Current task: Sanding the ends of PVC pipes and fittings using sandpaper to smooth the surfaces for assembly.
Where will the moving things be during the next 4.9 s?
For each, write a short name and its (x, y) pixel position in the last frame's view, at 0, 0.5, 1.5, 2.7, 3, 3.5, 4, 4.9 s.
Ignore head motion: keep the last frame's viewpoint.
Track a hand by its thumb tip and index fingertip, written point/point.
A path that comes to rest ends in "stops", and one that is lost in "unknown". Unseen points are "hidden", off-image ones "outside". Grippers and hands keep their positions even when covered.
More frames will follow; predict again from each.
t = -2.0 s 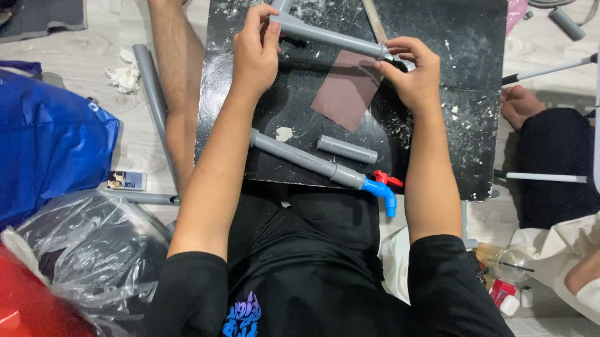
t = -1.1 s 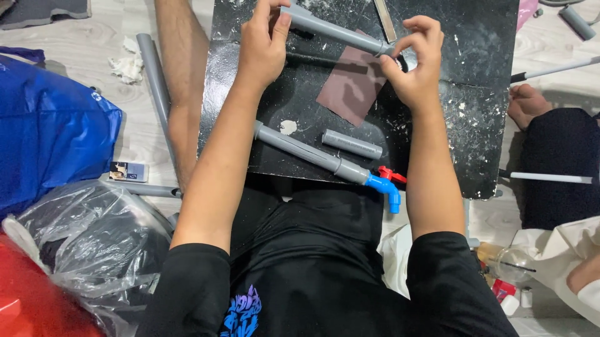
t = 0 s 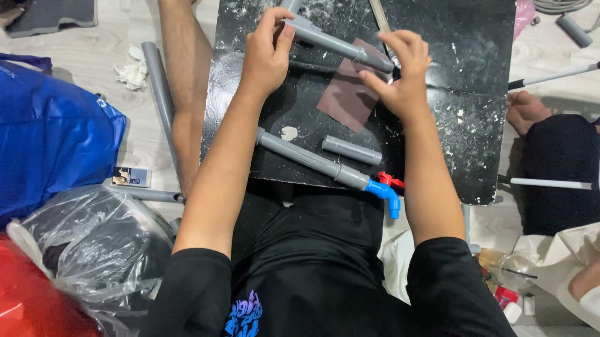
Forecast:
small gray PVC ring fitting: (362, 54) (371, 58) (371, 57) (377, 62) (377, 61) (378, 58) (377, 59) (371, 56)
right hand: (359, 75)/(375, 37) (360, 72)/(371, 47) (359, 72)/(372, 44) (371, 73)/(378, 55) (369, 73)/(376, 55) (370, 72)/(380, 54) (368, 72)/(377, 53) (366, 73)/(377, 45)

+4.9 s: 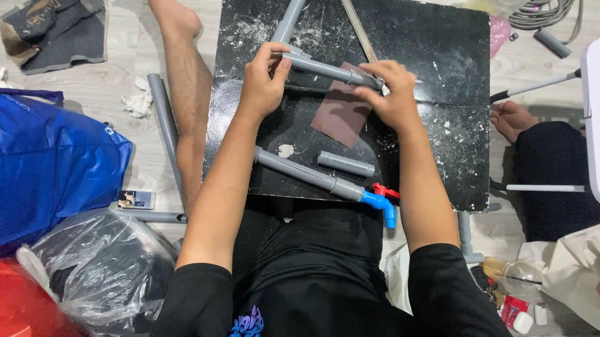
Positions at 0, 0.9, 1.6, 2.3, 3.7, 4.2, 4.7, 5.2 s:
straight gray PVC pipe: (331, 71) (331, 73) (323, 60) (320, 61) (317, 63) (317, 61) (320, 61) (323, 60)
small gray PVC ring fitting: (355, 78) (357, 80) (382, 73) (379, 75) (379, 76) (394, 81) (383, 69) (387, 73)
left hand: (288, 61)/(290, 53) (291, 64)/(292, 53) (273, 52)/(275, 41) stops
right hand: (352, 93)/(360, 68) (346, 92)/(353, 72) (370, 82)/(374, 62) (365, 86)/(373, 65) (371, 86)/(379, 67) (373, 82)/(386, 69) (375, 80)/(382, 61) (368, 82)/(380, 63)

